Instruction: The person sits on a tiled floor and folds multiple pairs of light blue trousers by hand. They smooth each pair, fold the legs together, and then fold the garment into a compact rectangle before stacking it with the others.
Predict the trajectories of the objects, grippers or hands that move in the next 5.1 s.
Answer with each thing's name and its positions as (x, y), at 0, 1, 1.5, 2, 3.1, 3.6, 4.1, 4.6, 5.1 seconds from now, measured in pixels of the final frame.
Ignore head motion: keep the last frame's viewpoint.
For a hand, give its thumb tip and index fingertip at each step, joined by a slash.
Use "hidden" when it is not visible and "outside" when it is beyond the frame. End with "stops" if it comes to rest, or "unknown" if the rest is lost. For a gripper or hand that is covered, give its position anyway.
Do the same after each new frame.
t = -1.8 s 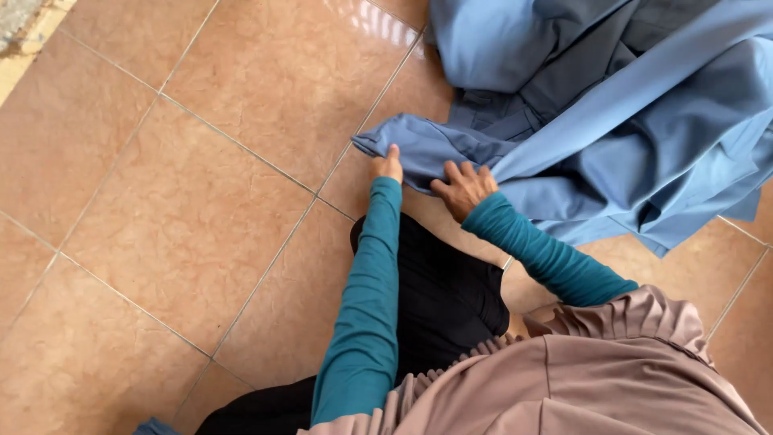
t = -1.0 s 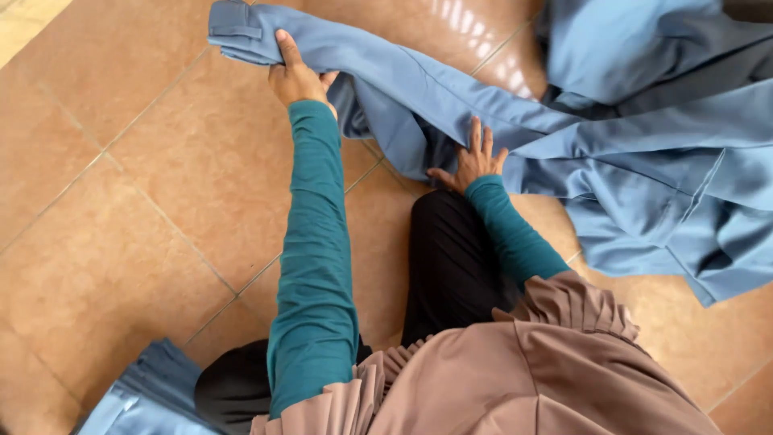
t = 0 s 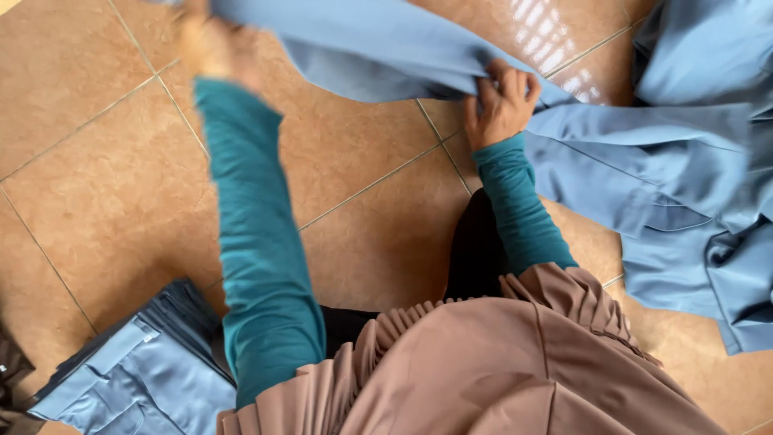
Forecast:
light blue trousers: (465, 66) (333, 159) (302, 160) (268, 161) (289, 182) (287, 184) (278, 181) (290, 179) (379, 161)
left hand: outside (296, 176)/(315, 176) (203, 184)/(230, 175) (151, 193)/(182, 184) (301, 240)/(298, 233) (291, 238)/(291, 241) (293, 237)/(278, 222) (316, 215)/(295, 198) (482, 168)/(469, 144)
right hand: (471, 95)/(474, 93) (353, 207)/(360, 202) (451, 140)/(452, 146) (428, 156)/(431, 159) (437, 174)/(444, 148) (433, 172)/(447, 157) (422, 177)/(442, 155) (432, 159)/(436, 135) (533, 110)/(528, 78)

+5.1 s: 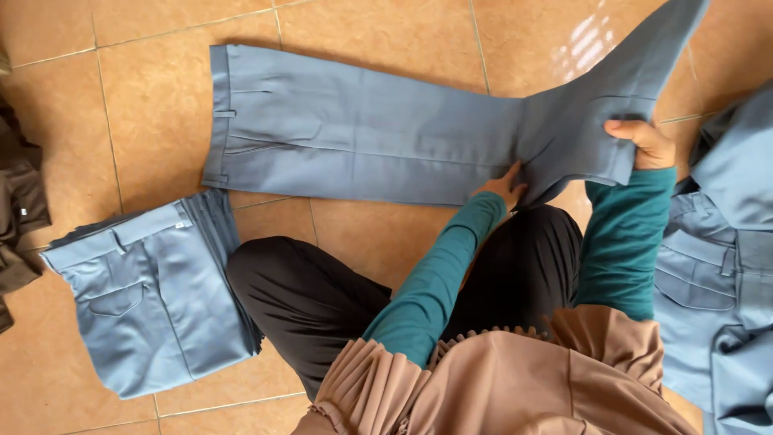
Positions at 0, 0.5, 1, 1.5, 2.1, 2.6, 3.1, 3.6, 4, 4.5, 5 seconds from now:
light blue trousers: (441, 139) (367, 126) (362, 130) (403, 149) (360, 153) (370, 151) (373, 165) (344, 149) (381, 152) (390, 155) (389, 150)
left hand: (524, 183)/(518, 160) (349, 154)/(355, 153) (364, 173)/(355, 152) (429, 236)/(418, 191) (420, 229)/(415, 230) (317, 186)/(285, 175) (328, 198)/(323, 193) (364, 126)/(335, 102) (404, 206)/(405, 199) (410, 194)/(407, 167) (322, 156)/(288, 151)
right hand: (607, 120)/(611, 94) (429, 134)/(439, 111) (492, 169)/(509, 155) (511, 163)/(516, 138) (384, 182)/(390, 159) (406, 198)/(402, 173) (413, 240)/(409, 190) (411, 224)/(409, 203) (435, 198)/(449, 184) (412, 180)/(426, 154) (413, 173)/(430, 147)

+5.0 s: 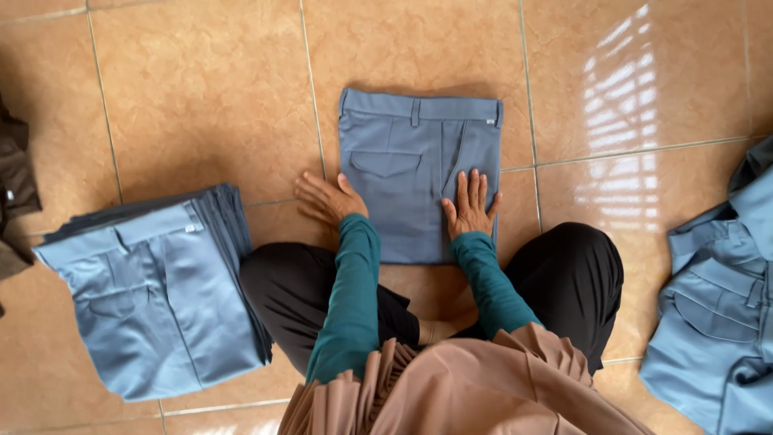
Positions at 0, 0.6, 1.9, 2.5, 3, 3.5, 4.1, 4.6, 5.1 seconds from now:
light blue trousers: (419, 173) (425, 172) (357, 173) (133, 313) (105, 341) (122, 326) (122, 338) (137, 330) (137, 330)
left hand: (345, 173)/(310, 167) (386, 169)/(374, 147) (302, 165)/(292, 161) (78, 325)/(52, 328) (162, 282)/(121, 280) (184, 276)/(149, 274) (184, 274)/(150, 269) (255, 236)/(228, 215) (387, 210)/(376, 186)
right hand: (443, 198)/(463, 171) (457, 164)/(469, 138) (425, 162)/(440, 156) (194, 294)/(204, 248) (156, 260)/(130, 240) (176, 259)/(153, 235) (176, 262)/(151, 231) (257, 217)/(249, 182) (390, 195)/(405, 163)

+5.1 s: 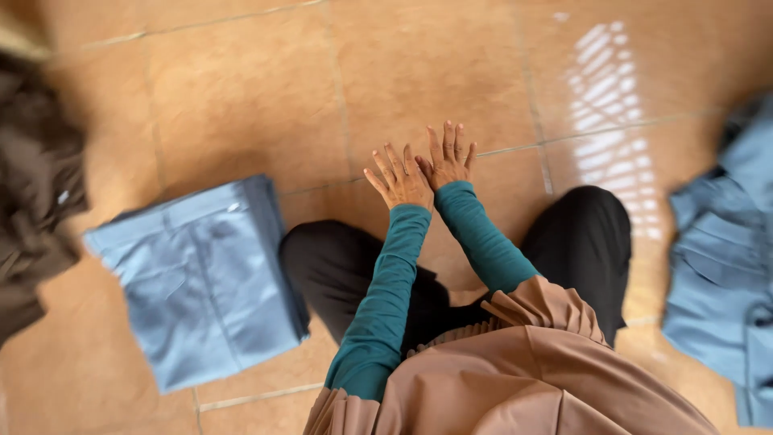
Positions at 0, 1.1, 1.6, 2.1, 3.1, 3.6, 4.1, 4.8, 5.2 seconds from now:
light blue trousers: hidden outside outside outside (761, 251) (702, 240) (707, 215) (718, 228) (744, 228)
left hand: (417, 169)/(406, 145) (670, 273)/(693, 259) (684, 235)/(682, 218) (695, 235)/(716, 219) (712, 140)/(700, 130) (646, 191)/(643, 171) (652, 125)/(634, 118) (622, 138)/(644, 129) (648, 104)/(679, 93)
right hand: (417, 159)/(430, 127) (678, 268)/(723, 268) (690, 263)/(718, 242) unknown

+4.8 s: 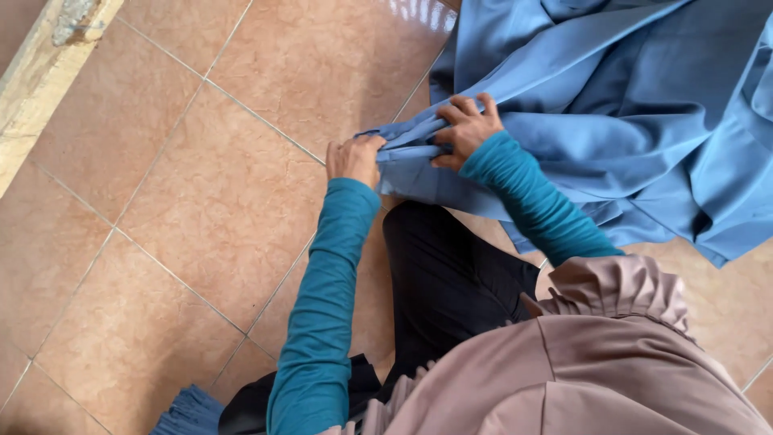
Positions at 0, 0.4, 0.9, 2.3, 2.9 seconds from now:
light blue trousers: (550, 127) (559, 122) (528, 114) (465, 55) (358, 185)
left hand: (375, 165)/(385, 145) (357, 138)/(367, 114) (319, 144)/(330, 126) (149, 97)/(141, 71) (187, 341)/(191, 328)
right hand: (436, 164)/(441, 143) (471, 145)/(459, 130) (506, 108)/(504, 115) (467, 44)/(470, 45) (330, 246)/(332, 246)

